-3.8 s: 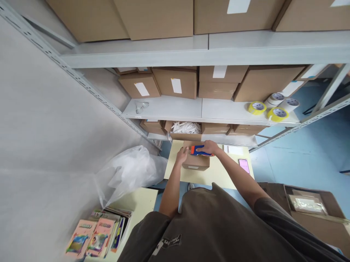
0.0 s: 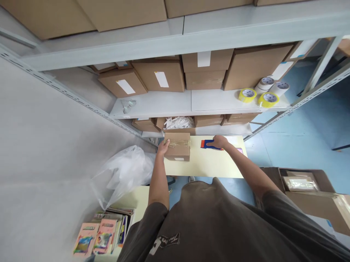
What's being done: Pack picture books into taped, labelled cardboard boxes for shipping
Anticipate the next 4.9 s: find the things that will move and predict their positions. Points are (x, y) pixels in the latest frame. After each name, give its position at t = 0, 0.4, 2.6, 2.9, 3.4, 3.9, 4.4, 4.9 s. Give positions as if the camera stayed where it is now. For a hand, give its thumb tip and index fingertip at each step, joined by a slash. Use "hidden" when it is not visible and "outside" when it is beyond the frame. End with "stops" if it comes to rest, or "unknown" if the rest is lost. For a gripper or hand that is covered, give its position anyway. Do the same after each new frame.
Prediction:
small cardboard box: (178, 146) (177, 148) (199, 145) stops
orange and blue tape dispenser: (209, 144) (198, 145) (220, 158) stops
left hand: (169, 139)/(168, 139) (166, 141)/(166, 141) (194, 158)/(191, 149) (192, 156)/(188, 147) (224, 143)/(223, 142) (223, 138)/(220, 138) (220, 139)/(217, 136) (221, 138)/(221, 141)
right hand: (206, 144)/(214, 145) (195, 145)/(200, 143) (209, 158)/(208, 155) (215, 157)/(217, 154) (232, 146)/(234, 140) (229, 146)/(227, 139) (229, 143)/(229, 138) (231, 145)/(231, 137)

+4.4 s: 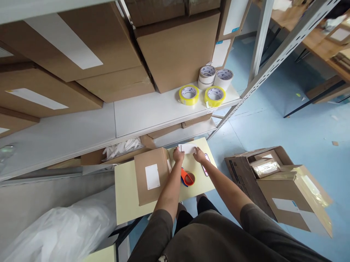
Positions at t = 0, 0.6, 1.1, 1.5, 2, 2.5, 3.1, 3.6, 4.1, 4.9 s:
white shipping label: (188, 148) (188, 148) (183, 153) (169, 158) (171, 159) (171, 156) (164, 161) (167, 157) (169, 167) (185, 183)
left hand: (184, 152)/(180, 147) (184, 151)/(185, 153) (176, 154)/(176, 158) (162, 160)/(156, 167) (163, 160)/(160, 169) (162, 159)/(161, 165) (171, 167)/(168, 164) (177, 169)/(176, 163) (179, 177)/(177, 167) (182, 191)/(183, 185)
right hand: (194, 154)/(194, 147) (196, 156)/(195, 145) (193, 152)/(190, 146) (179, 156)/(182, 154) (181, 155)/(183, 152) (185, 156)/(185, 153) (191, 150)/(188, 149) (188, 171)/(188, 170) (186, 179)/(186, 177) (184, 195)/(183, 190)

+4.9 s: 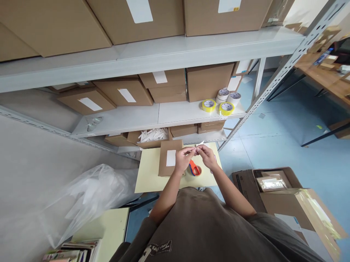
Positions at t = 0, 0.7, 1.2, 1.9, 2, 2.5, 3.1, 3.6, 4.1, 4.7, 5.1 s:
white shipping label: (198, 146) (198, 147) (196, 146) (183, 149) (174, 147) (130, 156) (126, 161) (163, 157) (170, 158) stops
translucent label backing paper: hidden hidden hidden (191, 148) (190, 149) (153, 149) hidden hidden hidden hidden hidden
left hand: (196, 150)/(196, 149) (197, 151)/(196, 150) (194, 149)/(195, 148) (175, 146)/(177, 148) (165, 144)/(167, 146) (123, 157)/(129, 159) (130, 168)/(132, 169) (158, 160)/(159, 159) (167, 158)/(167, 161) (168, 158)/(166, 157) (169, 159)/(170, 153)
right hand: (197, 149)/(196, 152) (197, 150)/(196, 152) (197, 150)/(197, 153) (195, 152)/(198, 155) (196, 151)/(199, 154) (155, 147)/(161, 148) (142, 159)/(145, 163) (164, 164)/(169, 165) unknown

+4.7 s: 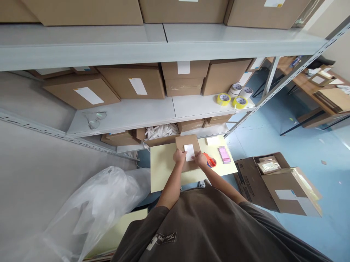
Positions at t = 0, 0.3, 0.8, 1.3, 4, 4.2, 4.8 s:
small cardboard box: (189, 152) (189, 152) (183, 155) (165, 165) (331, 179) (340, 180) (322, 176)
white shipping label: (189, 152) (188, 152) (339, 176) stops
left hand: (186, 152)/(182, 152) (187, 153)/(187, 147) (180, 155)/(178, 148) (164, 170)/(158, 164) (337, 183)/(323, 170) (347, 195)/(331, 179) (334, 196)/(327, 193)
right hand: (193, 157)/(197, 155) (192, 158)/(190, 152) (195, 166)/(194, 162) (177, 167)/(178, 162) (349, 194)/(345, 194) outside (339, 192)/(339, 185)

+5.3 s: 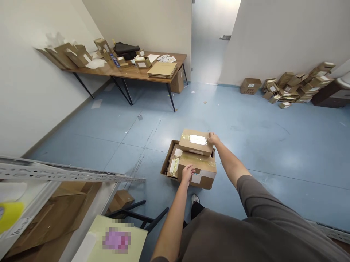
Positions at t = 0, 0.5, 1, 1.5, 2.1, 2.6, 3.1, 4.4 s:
left hand: (194, 166)/(193, 165) (190, 167)/(190, 166) (184, 162)/(185, 162) (141, 192)/(145, 182) outside outside outside unknown
right hand: (207, 138)/(208, 135) (204, 139)/(207, 135) (203, 141)/(205, 136) (164, 173)/(164, 162) outside outside outside outside

